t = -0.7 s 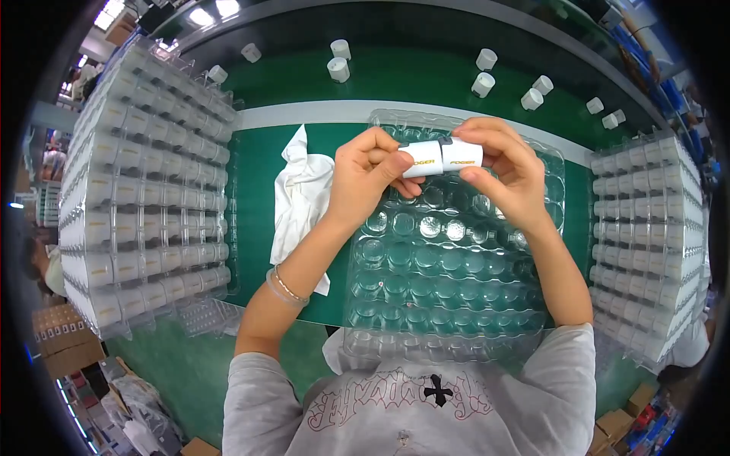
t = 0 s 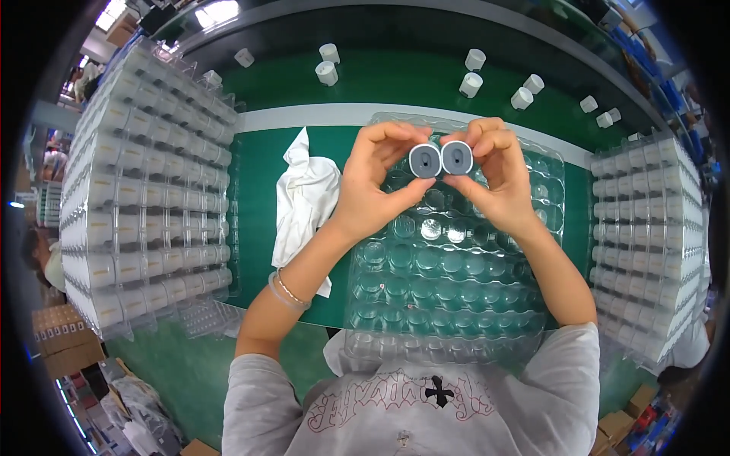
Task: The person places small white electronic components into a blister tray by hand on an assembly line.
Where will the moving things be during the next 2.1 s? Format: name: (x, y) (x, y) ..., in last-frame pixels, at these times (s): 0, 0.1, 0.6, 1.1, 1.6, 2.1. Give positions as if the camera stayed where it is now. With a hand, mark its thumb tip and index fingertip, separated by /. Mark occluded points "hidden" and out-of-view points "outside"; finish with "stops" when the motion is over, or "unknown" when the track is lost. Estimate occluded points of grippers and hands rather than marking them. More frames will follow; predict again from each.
white charger plug: (424, 161) (418, 154) (386, 133) (384, 133) hidden hidden
white charger plug: (456, 157) (454, 149) (412, 137) (413, 134) hidden hidden
white charger plug: (470, 84) (470, 84) (470, 84) (439, 56) (402, 133) (396, 130)
white charger plug: (474, 59) (474, 59) (474, 59) (451, 93) (428, 127) (435, 128)
left hand: (431, 183)/(412, 131) (422, 174)/(398, 127) (391, 141)/(389, 124) (388, 136)/(384, 126) (409, 155)/(404, 116) (403, 151)/(389, 116)
right hand: (450, 178)/(473, 151) (454, 172)/(472, 146) (418, 149)/(406, 119) (440, 62)/(440, 43) (432, 148)/(425, 111) (446, 149)/(444, 112)

